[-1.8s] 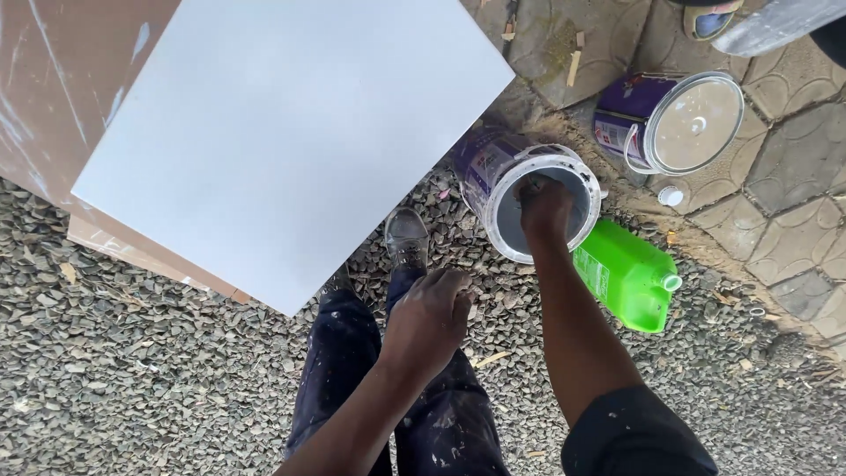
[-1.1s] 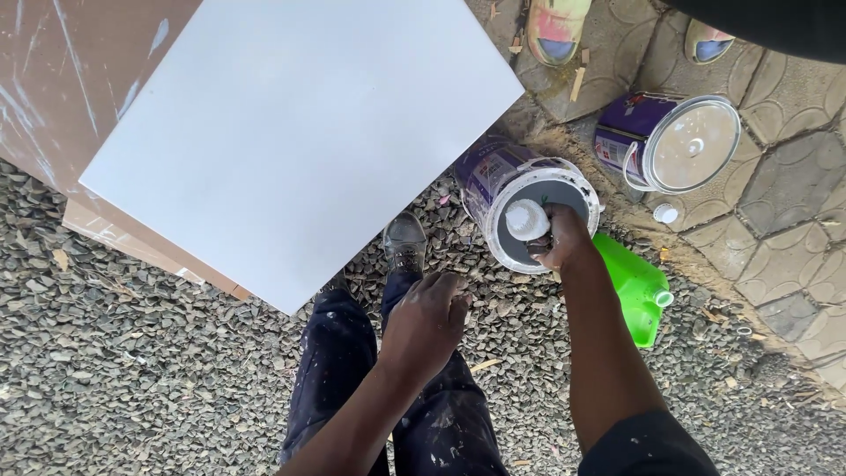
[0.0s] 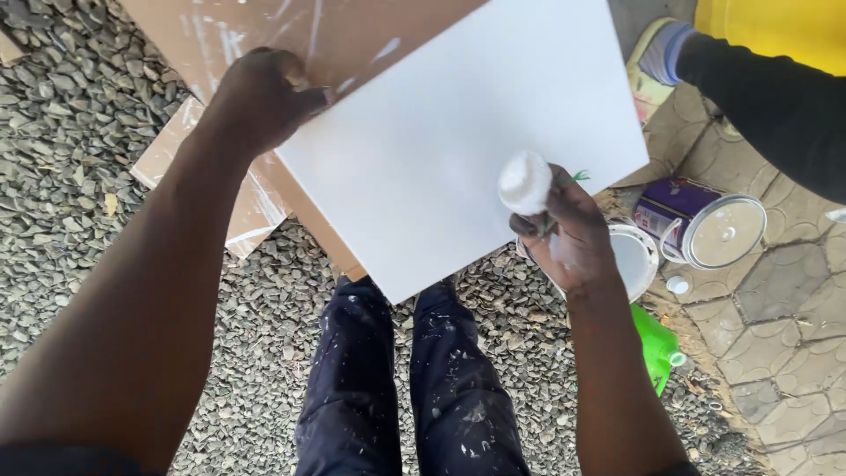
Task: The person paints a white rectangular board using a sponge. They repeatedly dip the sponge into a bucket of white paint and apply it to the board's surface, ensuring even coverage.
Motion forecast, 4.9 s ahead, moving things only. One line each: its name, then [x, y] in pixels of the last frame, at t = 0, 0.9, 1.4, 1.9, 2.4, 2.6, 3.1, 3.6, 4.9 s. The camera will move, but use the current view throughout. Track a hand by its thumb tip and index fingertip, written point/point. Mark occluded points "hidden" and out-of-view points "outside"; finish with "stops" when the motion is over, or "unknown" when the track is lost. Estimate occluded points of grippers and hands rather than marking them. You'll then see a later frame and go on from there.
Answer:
white paint sponge tied with green string: [525, 184] [575, 90] [316, 228] [593, 60] [586, 55] [617, 42] [476, 94] [379, 133] hidden
left hand: [328, 97]/[305, 84] [326, 113]/[313, 90] [322, 105]/[312, 86] [329, 116]/[301, 102] [324, 108]/[309, 88] [320, 110]/[307, 90] [321, 111]/[311, 93] [303, 72]/[309, 94] [524, 327]/[533, 305]
right hand: [543, 197]/[536, 180] [577, 84]/[589, 84] [316, 245]/[307, 226] [611, 45]/[603, 75] [587, 48]/[605, 44] [633, 23]/[649, 22] [476, 97]/[479, 94] [376, 129]/[386, 124] [583, 251]/[571, 249]

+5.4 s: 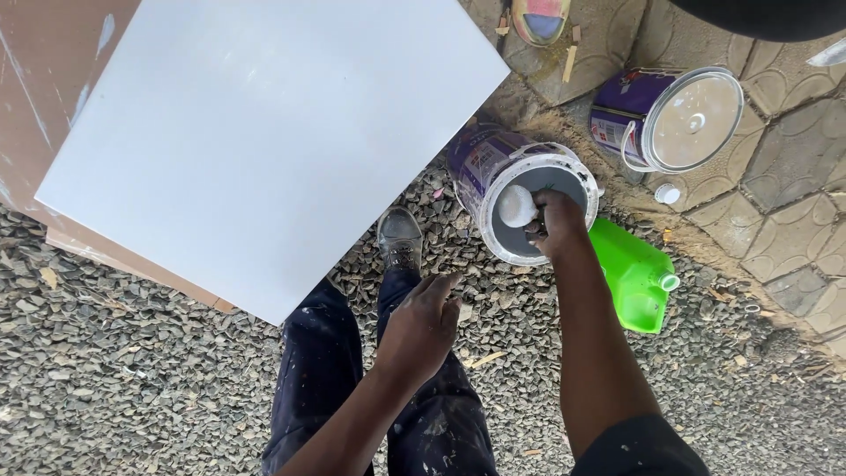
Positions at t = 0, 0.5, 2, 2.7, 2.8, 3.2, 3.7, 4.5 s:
white paint sponge tied with green string: [517, 206] [526, 184] [525, 233] [225, 131] [189, 107] [167, 39] outside outside
left hand: [452, 301]/[459, 273] [454, 302]/[459, 274] [351, 292]/[373, 269] [20, 16]/[44, 92] [3, 3]/[23, 84] outside/[16, 82] outside/[17, 82] outside/[23, 84]
right hand: [533, 201]/[527, 204] [522, 183]/[524, 187] [533, 218]/[519, 218] [228, 126]/[243, 108] [189, 101]/[209, 81] [181, 46]/[156, 20] outside outside

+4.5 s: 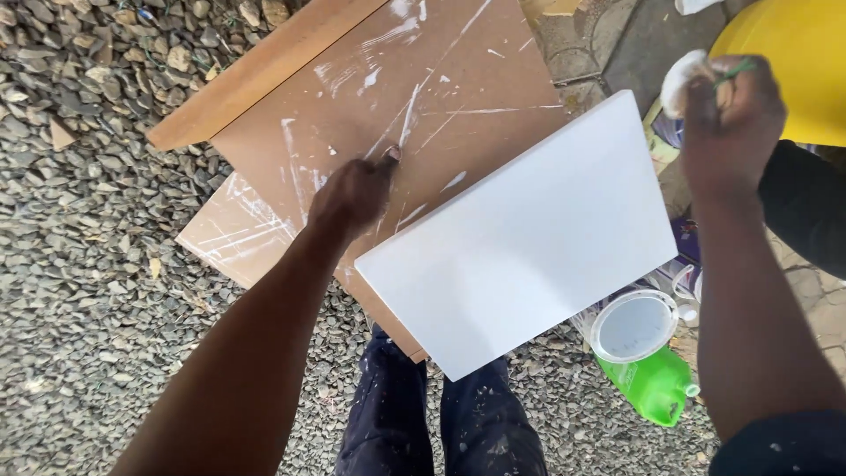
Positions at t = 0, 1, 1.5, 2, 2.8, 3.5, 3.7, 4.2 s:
white paint sponge tied with green string: [687, 83] [725, 57] [420, 263] [403, 321] [689, 198] [640, 79] [656, 52] [695, 110]
left hand: [393, 144]/[389, 200] [390, 147]/[376, 201] [388, 154]/[388, 195] [398, 162]/[395, 199] [495, 125]/[481, 161] [555, 107]/[517, 110] [555, 109]/[512, 108] [548, 108]/[509, 131]
right hand: [703, 77]/[713, 73] [743, 59]/[765, 50] [419, 267]/[423, 261] [420, 328]/[412, 305] [716, 195]/[707, 188] [671, 51]/[639, 69] [663, 21]/[649, 34] [732, 97]/[707, 98]

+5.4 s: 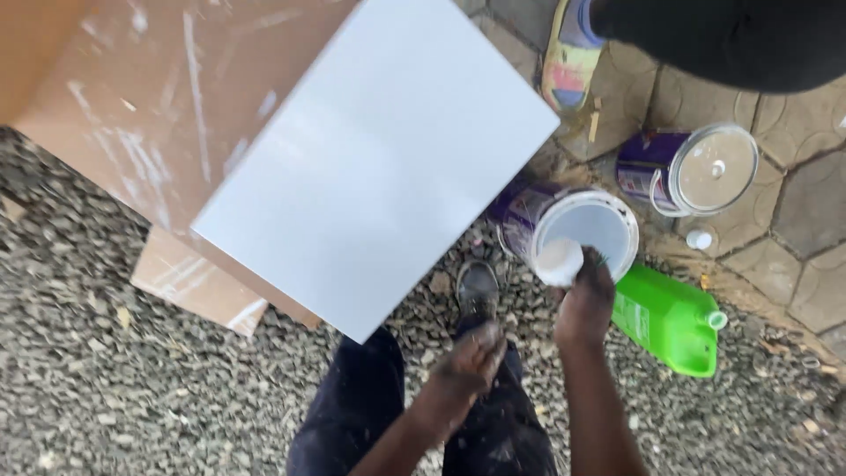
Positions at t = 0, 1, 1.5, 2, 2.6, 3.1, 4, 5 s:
white paint sponge tied with green string: [559, 262] [564, 250] [566, 245] [561, 243] [572, 243] [570, 249] hidden [572, 257]
left hand: [487, 388]/[496, 327] [503, 283]/[510, 287] [523, 274]/[517, 258] [529, 284]/[523, 264] [530, 287]/[526, 266] [530, 285]/[528, 264] [521, 273]/[522, 260] [524, 278]/[528, 258]
right hand: [573, 276]/[578, 253] [565, 214]/[566, 220] [580, 238]/[575, 236] [570, 241]/[569, 242] [584, 236]/[582, 239] [583, 241]/[579, 239] [566, 217]/[565, 221] [576, 244]/[576, 244]

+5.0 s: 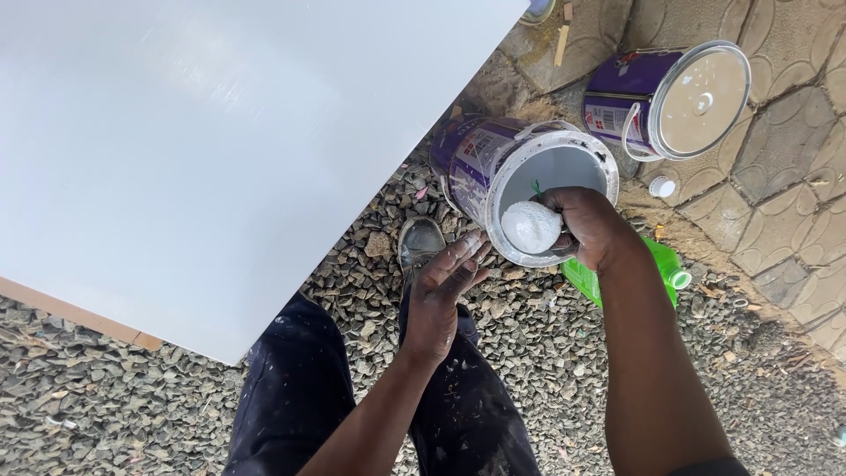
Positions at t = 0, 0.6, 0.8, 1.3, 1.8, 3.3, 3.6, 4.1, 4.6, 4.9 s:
white paint sponge tied with green string: [531, 227] [540, 230] [538, 216] [521, 223] [521, 223] [311, 217] [268, 300] outside [203, 372] [458, 80]
left hand: [471, 262]/[476, 234] [470, 262]/[474, 235] [472, 257]/[476, 231] [468, 263]/[474, 240] [472, 261]/[478, 239] [373, 268]/[374, 236] [389, 263]/[390, 235] [363, 279]/[353, 255] [363, 298]/[335, 281] [362, 292]/[350, 296]
right hand: [538, 211]/[537, 211] [545, 210]/[541, 217] [548, 205]/[551, 212] [525, 209]/[513, 210] [522, 198]/[520, 201] [324, 228]/[308, 211] [277, 322]/[252, 302] outside [228, 401]/[181, 368] [467, 66]/[504, 82]

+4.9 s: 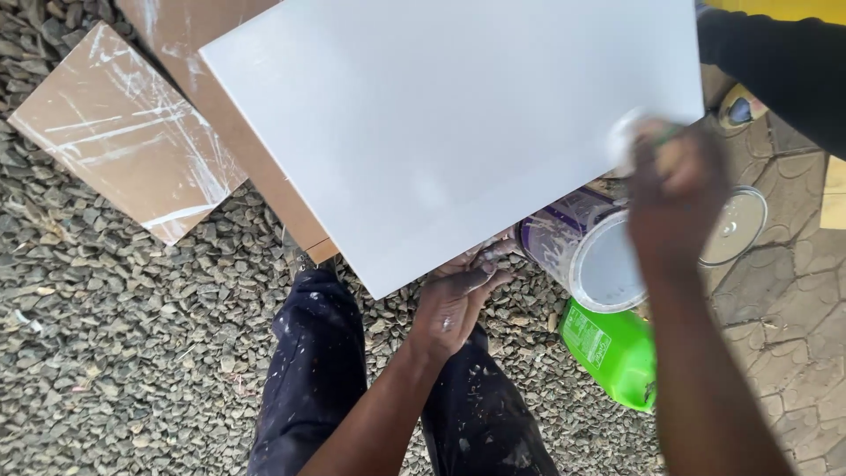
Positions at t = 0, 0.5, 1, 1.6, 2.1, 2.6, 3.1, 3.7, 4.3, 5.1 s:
white paint sponge tied with green string: [633, 141] [472, 201] [592, 215] [448, 269] [609, 264] [592, 253] [580, 246] [599, 236] [588, 249] [597, 266]
left hand: [492, 272]/[490, 271] [494, 261]/[495, 225] [478, 278]/[485, 269] [478, 402]/[483, 393] [572, 350]/[579, 351] [633, 319]/[614, 302] [615, 311]/[596, 302] [615, 315]/[594, 305] [609, 313]/[591, 305] [573, 316]/[586, 302]
right hand: [651, 135]/[665, 155] [472, 204]/[490, 205] [602, 239]/[609, 222] [460, 275]/[466, 292] [625, 257]/[618, 255] [577, 231]/[575, 234] [597, 239]/[587, 237] [594, 236]/[584, 235] [602, 249]/[613, 256] [613, 251]/[597, 246]

